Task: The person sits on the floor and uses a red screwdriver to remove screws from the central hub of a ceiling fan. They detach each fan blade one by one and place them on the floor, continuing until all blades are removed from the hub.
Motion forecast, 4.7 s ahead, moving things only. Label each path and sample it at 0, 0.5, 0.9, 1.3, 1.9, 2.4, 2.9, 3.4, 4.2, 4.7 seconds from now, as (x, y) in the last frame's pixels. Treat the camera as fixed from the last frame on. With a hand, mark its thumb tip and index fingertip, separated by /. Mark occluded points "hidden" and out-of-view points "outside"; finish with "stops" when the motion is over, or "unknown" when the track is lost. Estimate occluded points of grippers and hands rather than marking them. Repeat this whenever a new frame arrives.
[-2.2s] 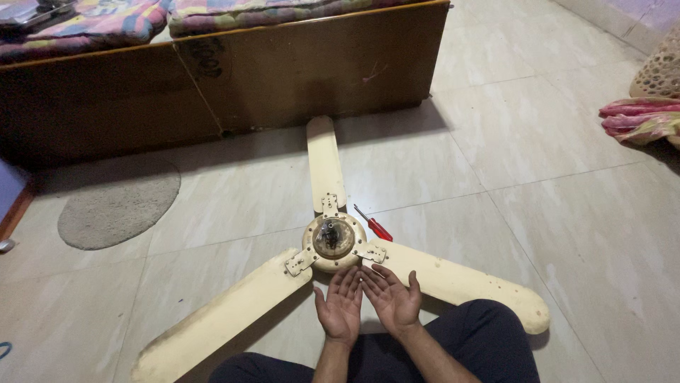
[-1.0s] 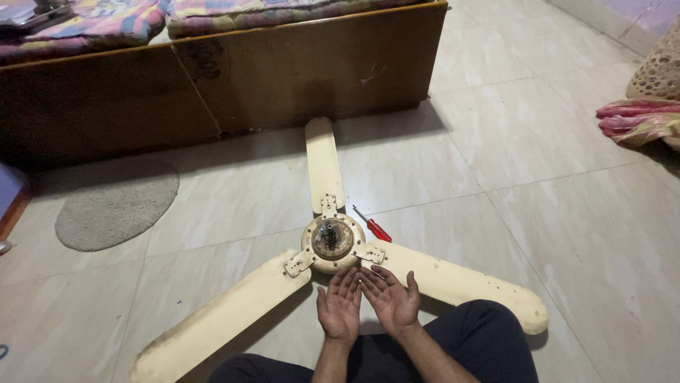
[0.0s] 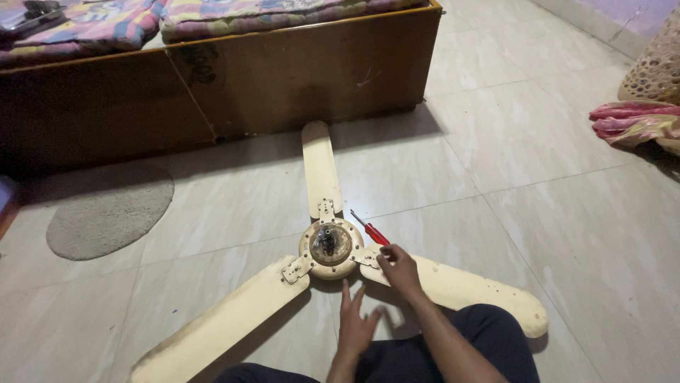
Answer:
red-handled screwdriver: (371, 229) (368, 224) (369, 224) (381, 217) (382, 253) (382, 251) (363, 236) (374, 235) (371, 242) (367, 255)
left hand: (381, 309)/(363, 288) (369, 306)/(354, 276) (368, 303)/(353, 278) (369, 299)/(353, 274) (362, 266)/(366, 264) (367, 275)/(366, 267) (359, 270)/(354, 254) (362, 285)/(354, 259) (371, 300)/(362, 267) (364, 299)/(363, 279)
right hand: (381, 258)/(383, 253) (377, 238)/(378, 237) (380, 231)/(387, 228) (391, 229)/(395, 224) (387, 243)/(384, 242) (370, 262)/(373, 255) (359, 245)/(367, 231) (368, 245)/(377, 228) (364, 252)/(372, 235) (360, 262)/(367, 245)

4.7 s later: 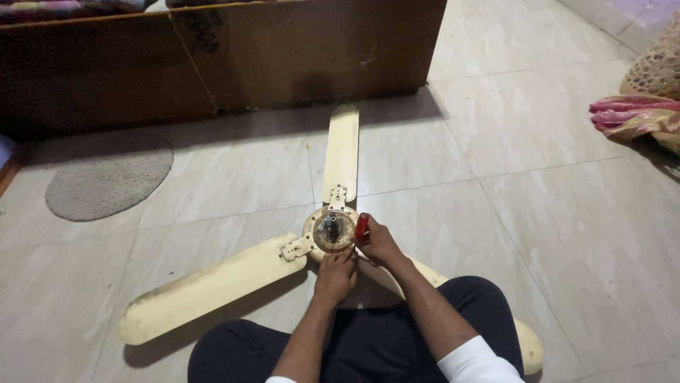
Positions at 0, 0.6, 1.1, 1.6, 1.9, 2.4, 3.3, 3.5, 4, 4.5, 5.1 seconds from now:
red-handled screwdriver: (361, 231) (360, 235) (360, 228) (354, 237) hidden hidden hidden hidden hidden (357, 245) hidden
left hand: (355, 274)/(355, 255) (352, 254)/(352, 240) (358, 249)/(356, 247) (359, 252)/(353, 253) (357, 251)/(354, 251) (356, 254)/(353, 252) (356, 252)/(355, 249) (355, 252)/(355, 249) (358, 251)/(358, 253) (358, 253)/(359, 247) (360, 248)/(357, 242)
right hand: (353, 238)/(360, 223) (354, 240)/(357, 227) (347, 231)/(359, 221) (355, 237)/(346, 220) (349, 224)/(359, 225) (356, 247)/(346, 233) (360, 234)/(363, 235) (356, 234)/(351, 227) (338, 239)/(337, 220) (356, 239)/(360, 230) (341, 249)/(333, 230)

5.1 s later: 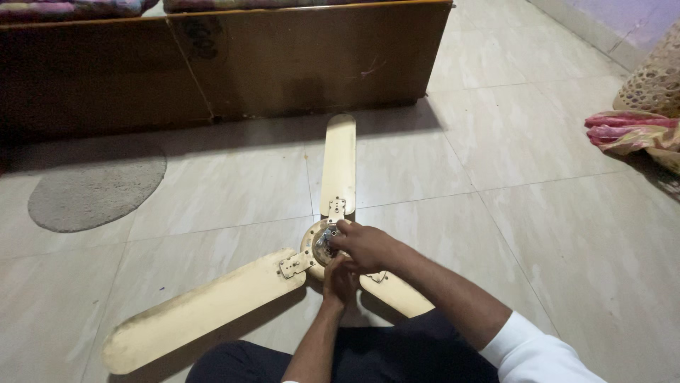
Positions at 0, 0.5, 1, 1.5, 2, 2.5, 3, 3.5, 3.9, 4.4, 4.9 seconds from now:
right hand: (343, 265)/(334, 245) (356, 245)/(351, 238) (355, 258)/(344, 253) (349, 236)/(368, 236) (364, 250)/(344, 242) (346, 261)/(330, 226) (362, 249)/(349, 238) (360, 257)/(347, 255) (354, 241)/(364, 242) (358, 254)/(351, 253) (356, 236)/(362, 225)

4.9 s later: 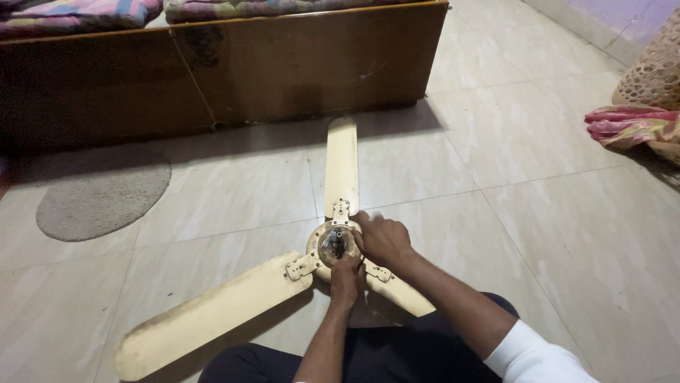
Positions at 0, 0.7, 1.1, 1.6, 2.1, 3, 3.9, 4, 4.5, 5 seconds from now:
red-handled screwdriver: hidden hidden hidden hidden hidden hidden hidden hidden (356, 253) (363, 239)
right hand: (358, 234)/(364, 223) (358, 255)/(353, 253) (358, 248)/(346, 231) (356, 245)/(356, 241) (343, 249)/(335, 230) (366, 251)/(356, 250) (355, 257)/(344, 232) (345, 239)/(351, 224) (365, 252)/(358, 242) (357, 244)/(355, 222)

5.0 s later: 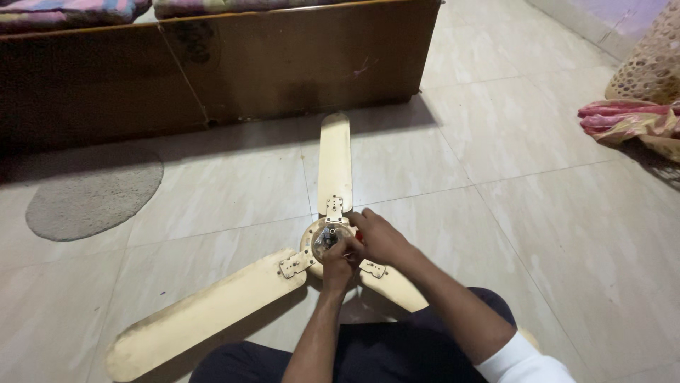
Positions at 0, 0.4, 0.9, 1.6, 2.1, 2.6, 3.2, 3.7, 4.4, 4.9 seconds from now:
left hand: (360, 251)/(361, 250) (358, 256)/(361, 242) (354, 252)/(356, 246) (352, 247)/(359, 251) (354, 251)/(357, 243) (356, 249)/(353, 242) (354, 255)/(357, 245) (353, 241)/(356, 237) (367, 252)/(349, 248) (372, 248)/(356, 235)
right hand: (351, 241)/(350, 219) (355, 252)/(346, 240) (350, 239)/(361, 230) (347, 258)/(348, 242) (355, 244)/(352, 239) (341, 228)/(345, 217) (351, 252)/(340, 237) (352, 244)/(351, 240) (369, 254)/(367, 240) (361, 265)/(362, 261)

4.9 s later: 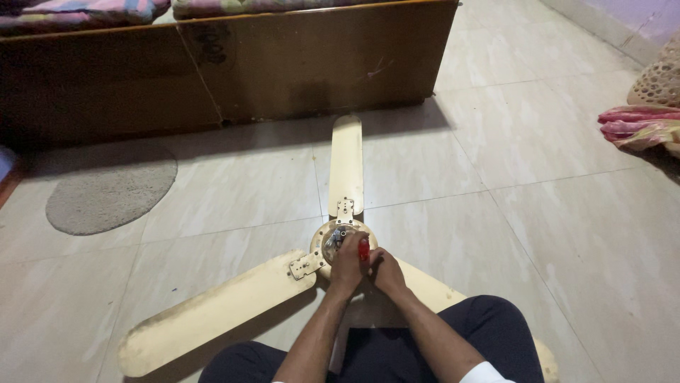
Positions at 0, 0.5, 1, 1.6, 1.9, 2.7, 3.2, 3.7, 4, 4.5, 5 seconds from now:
red-handled screwdriver: (363, 251) (369, 255) (365, 250) (361, 258) (361, 246) (356, 241) (367, 244) (361, 247) (355, 245) (346, 242) (347, 241)
left hand: (381, 251)/(366, 238) (377, 256)/(373, 248) (378, 251)/(367, 243) (385, 257)/(370, 228) (369, 257)/(374, 233) (359, 231)/(352, 221) (364, 242)/(361, 226) (365, 248)/(361, 235) (359, 241)/(354, 229) (350, 237)/(341, 224) (351, 240)/(348, 224)
right hand: (369, 268)/(371, 264) (369, 261)/(366, 259) (368, 263)/(368, 265) (364, 268)/(365, 268) (363, 264)/(364, 264) (367, 262)/(366, 256) (385, 251)/(385, 247) (399, 256)/(400, 255) (389, 248)/(392, 245) (374, 262)/(372, 251) (368, 265)/(368, 259)

